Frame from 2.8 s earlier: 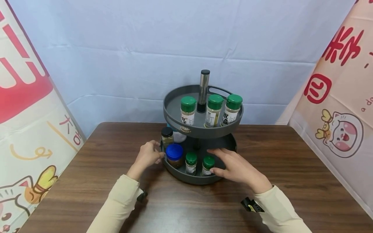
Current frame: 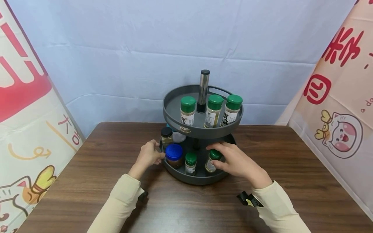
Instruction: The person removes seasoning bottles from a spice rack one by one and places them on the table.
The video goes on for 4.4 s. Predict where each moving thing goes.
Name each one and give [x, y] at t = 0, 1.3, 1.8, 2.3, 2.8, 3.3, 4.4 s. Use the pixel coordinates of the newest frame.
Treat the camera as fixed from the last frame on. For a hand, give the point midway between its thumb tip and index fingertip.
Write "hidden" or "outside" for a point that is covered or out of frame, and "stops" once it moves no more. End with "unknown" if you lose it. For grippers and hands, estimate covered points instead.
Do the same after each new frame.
small green-capped seasoning bottle: [213, 161] [245, 153] [249, 153] [251, 157] stops
right hand: [213, 156] [246, 147] [250, 147] [252, 151] [253, 153] [253, 153] [251, 150]

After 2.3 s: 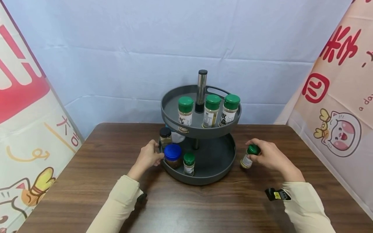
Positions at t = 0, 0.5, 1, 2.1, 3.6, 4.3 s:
right hand: [251, 151] [252, 152] [252, 153] [249, 150] [220, 155] [206, 156]

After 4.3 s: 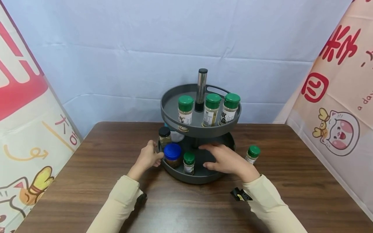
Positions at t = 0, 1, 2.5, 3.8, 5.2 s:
small green-capped seasoning bottle: [189, 163] [188, 164] [188, 165] [204, 162] [236, 159]
right hand: [206, 155] [189, 161] [189, 162] [205, 158] [238, 155]

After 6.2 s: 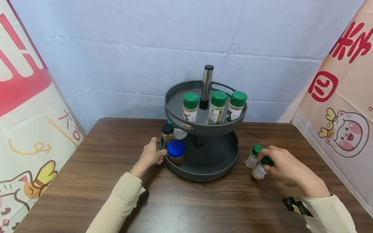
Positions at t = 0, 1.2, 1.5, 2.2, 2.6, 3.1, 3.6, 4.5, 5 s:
small green-capped seasoning bottle: [263, 168] [282, 163] [282, 164] [281, 164] [284, 162] stops
left hand: [168, 146] [168, 146] [168, 146] [168, 145] [167, 144] [160, 148] [158, 148] [159, 150] [166, 150]
right hand: [265, 163] [283, 158] [282, 157] [280, 157] [278, 153] [276, 153] [276, 153] [253, 150] [244, 153]

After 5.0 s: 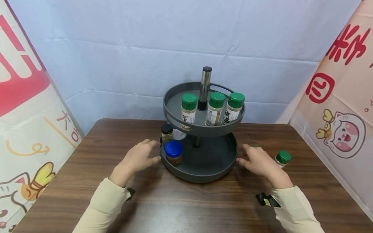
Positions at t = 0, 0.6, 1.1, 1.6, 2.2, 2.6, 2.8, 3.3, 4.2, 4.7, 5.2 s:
blue-lidded jar of brown seasoning: [174, 153] [174, 153] [174, 153] [174, 153] [175, 152] [176, 152] [176, 152] [176, 153] [176, 151] [170, 149] [158, 144]
left hand: [164, 151] [172, 150] [175, 150] [179, 149] [182, 147] [185, 148] [185, 148] [185, 148] [186, 147] [181, 144] [167, 142]
right hand: [242, 154] [239, 153] [238, 159] stops

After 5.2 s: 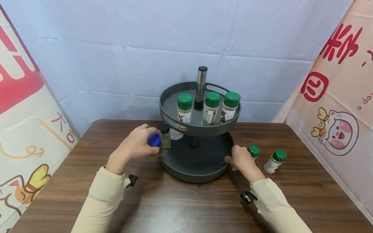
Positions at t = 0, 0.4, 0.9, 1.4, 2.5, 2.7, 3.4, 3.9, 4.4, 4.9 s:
blue-lidded jar of brown seasoning: [154, 144] [145, 147] [136, 151] [126, 153] [121, 154] stops
left hand: [164, 142] [156, 144] [143, 147] [134, 148] [130, 148] [130, 148] [131, 143] [134, 144] [142, 145] [148, 150]

